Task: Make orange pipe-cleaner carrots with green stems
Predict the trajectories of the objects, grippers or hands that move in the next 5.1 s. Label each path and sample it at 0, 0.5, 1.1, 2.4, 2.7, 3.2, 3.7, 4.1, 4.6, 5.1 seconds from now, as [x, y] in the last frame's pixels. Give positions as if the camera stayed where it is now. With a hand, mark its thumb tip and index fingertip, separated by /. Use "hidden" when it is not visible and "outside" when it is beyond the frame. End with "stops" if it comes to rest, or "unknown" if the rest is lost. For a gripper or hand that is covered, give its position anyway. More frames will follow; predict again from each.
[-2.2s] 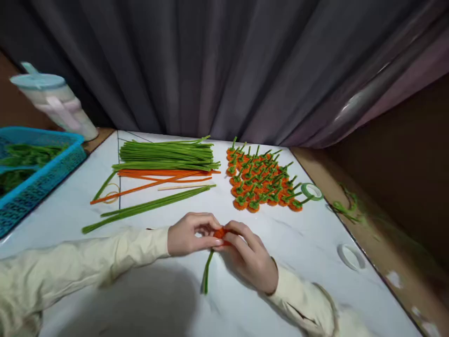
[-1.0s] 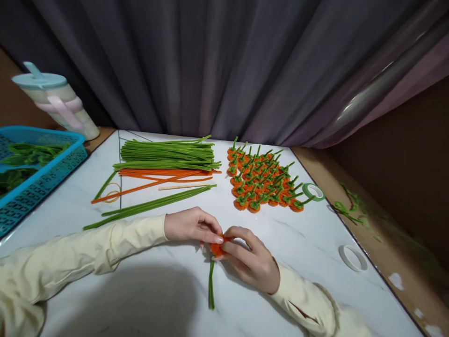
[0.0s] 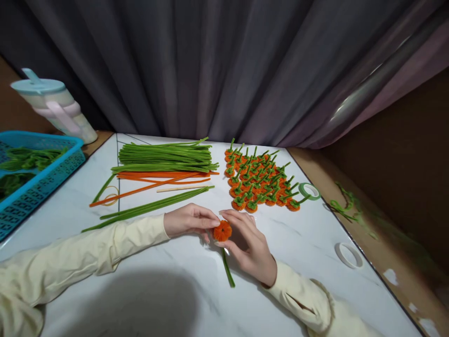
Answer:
orange pipe-cleaner carrot with green stem: [222, 231] [217, 226] [216, 233] [215, 228] [214, 230] [215, 233] [214, 230] [216, 227] [212, 231] [221, 223]
left hand: [221, 225]/[221, 228] [221, 230]/[219, 225] [217, 235]/[222, 233] [209, 231]/[211, 226] [207, 232]/[213, 227] [207, 235]/[212, 232] [206, 232]/[212, 228] [206, 229]/[216, 225] [203, 231]/[214, 232] [216, 224]/[214, 221]
right hand: [220, 241]/[221, 217] [220, 239]/[213, 231] [231, 240]/[216, 240] [225, 237]/[214, 227] [221, 239]/[214, 235] [223, 240]/[217, 238] [219, 242]/[215, 234] [218, 238]/[216, 226] [220, 239]/[212, 229] [225, 232]/[224, 216]

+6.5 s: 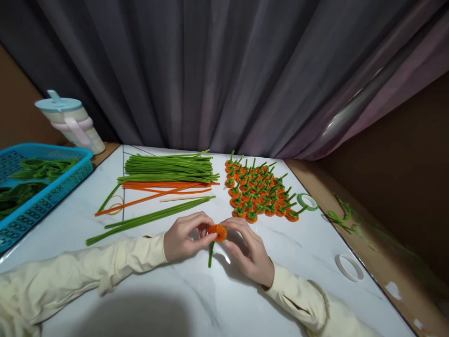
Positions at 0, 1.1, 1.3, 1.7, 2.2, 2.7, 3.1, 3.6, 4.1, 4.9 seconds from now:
orange pipe-cleaner carrot with green stem: [218, 233] [223, 267] [223, 269] [221, 256] [220, 237] [219, 242] [220, 253] stops
left hand: [215, 233]/[215, 231] [219, 268]/[212, 271] [219, 268]/[213, 273] [217, 255]/[222, 256] [225, 237]/[217, 238] [222, 243]/[215, 242] [218, 256]/[216, 253] stops
right hand: [228, 242]/[222, 229] [224, 265]/[234, 276] [225, 268]/[235, 280] [222, 259]/[232, 270] [228, 248]/[224, 232] [229, 237]/[224, 240] [230, 248]/[224, 254] [231, 250]/[222, 253] [234, 242]/[227, 250] [233, 246]/[225, 250]

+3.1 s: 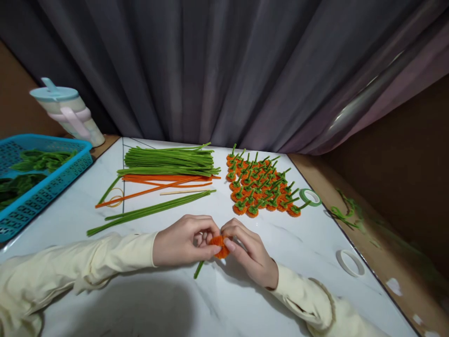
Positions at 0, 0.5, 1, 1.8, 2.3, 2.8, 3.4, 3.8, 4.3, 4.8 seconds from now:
orange pipe-cleaner carrot with green stem: [220, 246] [220, 245] [222, 244] [221, 244] [220, 244] [220, 244] [222, 235] [221, 228] [215, 243] [216, 243]
left hand: [218, 249]/[216, 247] [217, 248]/[218, 246] [216, 246]/[219, 245] [217, 247]/[219, 246] [218, 247]/[219, 246] [217, 249]/[221, 247] [228, 230]/[218, 233] [226, 226]/[218, 224] [214, 243]/[212, 238] [206, 247]/[215, 234]
right hand: [229, 241]/[224, 247] [231, 244]/[222, 246] [234, 236]/[226, 243] [233, 240]/[225, 244] [233, 243]/[225, 245] [232, 241]/[225, 245] [228, 244]/[222, 226] [222, 239]/[218, 217] [225, 251]/[217, 239] [228, 252]/[218, 245]

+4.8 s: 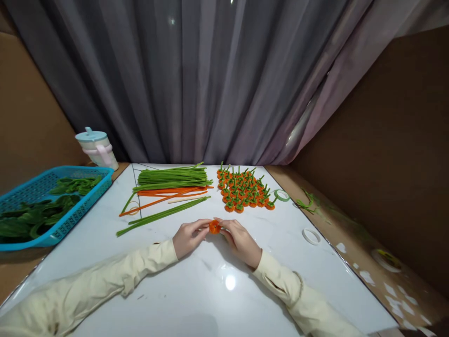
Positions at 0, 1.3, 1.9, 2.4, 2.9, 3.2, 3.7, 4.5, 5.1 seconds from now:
orange pipe-cleaner carrot with green stem: [215, 227] [197, 246] [191, 244] [193, 242] [193, 242] [193, 243] [192, 245] [190, 246] [188, 250]
left hand: [208, 230]/[213, 222] [187, 251]/[193, 246] [182, 250]/[190, 245] [183, 250]/[191, 238] [184, 249]/[194, 241] [183, 249]/[194, 241] [183, 251]/[192, 246] [191, 259]/[193, 236] [190, 261]/[196, 241]
right hand: [223, 231]/[216, 226] [205, 247]/[201, 243] [200, 248]/[193, 249] [202, 246]/[198, 245] [202, 247]/[197, 246] [202, 247]/[196, 247] [200, 250]/[195, 249] [200, 251]/[195, 251] [196, 259]/[186, 251]

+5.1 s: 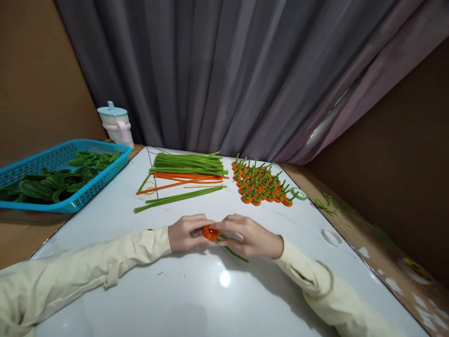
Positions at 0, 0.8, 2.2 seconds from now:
left hand: [213, 243]/[218, 225] [211, 240]/[209, 242] [211, 240]/[206, 240]
right hand: [220, 242]/[211, 233] [212, 240]/[214, 243] [206, 247]/[211, 240]

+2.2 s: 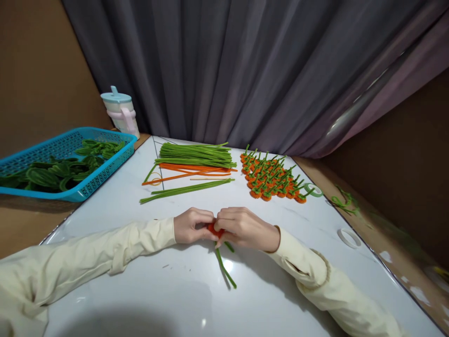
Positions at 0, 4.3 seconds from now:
orange pipe-cleaner carrot with green stem: [215, 230] [215, 218]
left hand: [218, 237]/[212, 236] [217, 226]/[222, 209]
right hand: [213, 244]/[218, 237] [235, 223]/[236, 214]

